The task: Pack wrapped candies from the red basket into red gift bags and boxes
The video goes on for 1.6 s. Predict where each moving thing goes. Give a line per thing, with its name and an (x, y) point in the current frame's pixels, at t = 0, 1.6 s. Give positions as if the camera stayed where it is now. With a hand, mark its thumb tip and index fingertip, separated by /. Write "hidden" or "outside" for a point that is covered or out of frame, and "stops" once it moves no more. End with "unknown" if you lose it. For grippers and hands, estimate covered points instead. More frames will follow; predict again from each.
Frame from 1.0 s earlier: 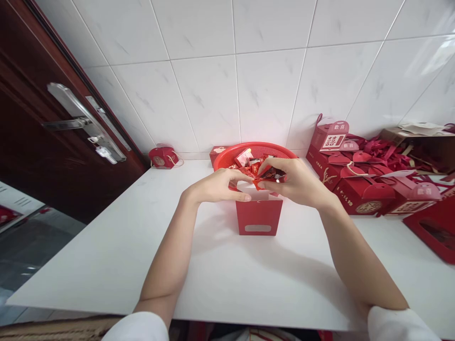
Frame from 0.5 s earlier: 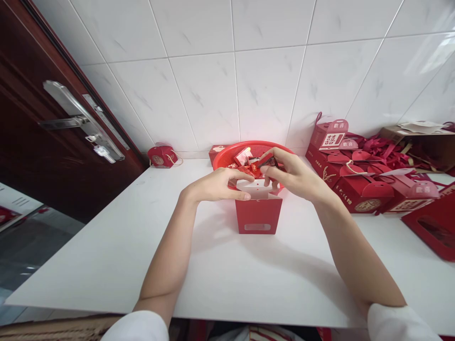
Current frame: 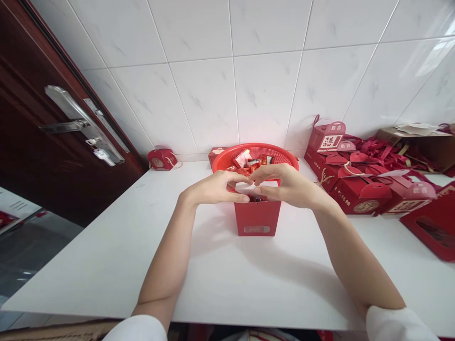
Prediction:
red gift bag with window: (257, 213) (274, 214)
handful of wrapped candies: (257, 199) (272, 230)
left hand: (251, 199)/(256, 188) (261, 185)/(263, 183)
right hand: (256, 188)/(250, 188) (293, 179)/(288, 188)

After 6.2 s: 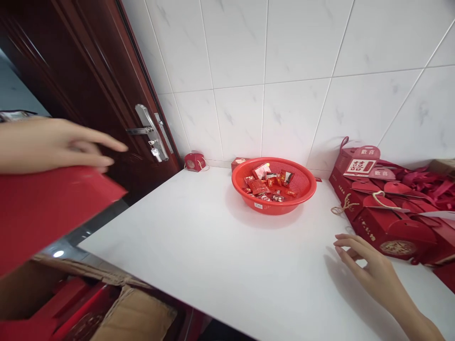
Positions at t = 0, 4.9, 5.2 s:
red gift bag with window and white flap: hidden (170, 205) (204, 227)
red double-happiness gift box: hidden (201, 209) (186, 202)
small red gift bag: hidden (225, 187) (234, 173)
right hand: (336, 245)/(334, 251) (205, 211)/(206, 211) (201, 235)/(221, 195)

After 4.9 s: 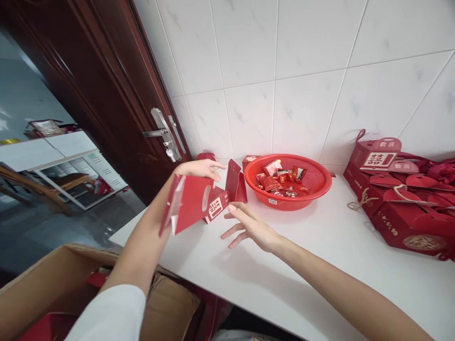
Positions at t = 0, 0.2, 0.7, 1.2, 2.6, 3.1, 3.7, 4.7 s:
red gift bag with window and white flap: (188, 202) (222, 221) (231, 238) (269, 210) stops
red double-happiness gift box: (216, 205) (203, 198) stops
small red gift bag: (236, 184) (245, 170) (238, 186) (232, 177) stops
pink and white snack packet: (273, 168) (273, 168) (273, 168) (273, 168) (273, 168) (273, 168) (280, 163) (283, 174)
left hand: (223, 180)/(227, 171) (242, 187)/(240, 186) (250, 180)/(242, 184) (264, 180)/(265, 177) (273, 203)/(284, 186) (281, 187)/(281, 174) (282, 167)/(287, 160) (284, 174)/(277, 177)
right hand: (226, 205)/(224, 206) (224, 227)/(238, 191) (231, 256)/(231, 247) (281, 196)/(290, 209) (293, 181)/(293, 175) (290, 184)/(292, 175) (301, 183)/(306, 168) (302, 176)/(308, 165)

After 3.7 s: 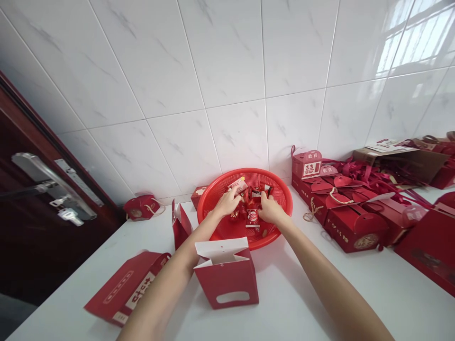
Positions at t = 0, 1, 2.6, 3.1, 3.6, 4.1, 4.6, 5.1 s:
pink and white snack packet: (238, 187) (244, 198) (254, 191) (252, 194) (252, 195) (255, 194) (251, 185) (254, 182)
left hand: (238, 197)/(241, 187) (242, 204)/(236, 208) unknown
right hand: (260, 212)/(261, 192) (259, 202)/(262, 188) (255, 186)/(257, 183) (255, 185)/(256, 189) (256, 185)/(259, 191) (255, 183)/(261, 191) (250, 190)/(253, 192) (252, 188)/(251, 188)

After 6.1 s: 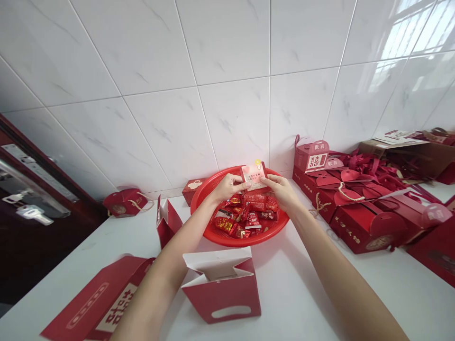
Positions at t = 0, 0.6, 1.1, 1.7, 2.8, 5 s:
pink and white snack packet: (254, 175) (255, 176) (256, 176) (255, 178) (256, 180) (291, 189)
right hand: (257, 176)/(260, 183) (259, 178)/(260, 181) (259, 178)/(260, 180) (258, 179)/(260, 181) (260, 175)/(260, 177) (273, 161)/(274, 178)

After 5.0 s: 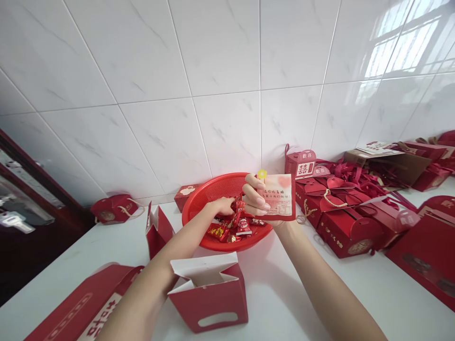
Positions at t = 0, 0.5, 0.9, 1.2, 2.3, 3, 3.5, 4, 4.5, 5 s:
pink and white snack packet: (276, 197) (277, 197) (272, 196) (268, 192) (255, 201) (254, 199) (262, 194) (263, 193) (267, 192) (267, 190)
red and yellow candy packet: hidden hidden hidden hidden (229, 192) (243, 201) (250, 192) (250, 193) (254, 190) (254, 190)
small red wrapped candy: hidden hidden hidden hidden hidden hidden hidden (240, 224) (229, 194) (225, 190)
right hand: (259, 171)/(261, 187) (262, 171)/(263, 186) (256, 174)/(263, 186) (256, 174)/(262, 183) (257, 196)/(259, 193) (245, 194)/(247, 191) (251, 192)/(258, 186) (251, 194)/(257, 187) (255, 192)/(263, 186) (255, 191)/(261, 184)

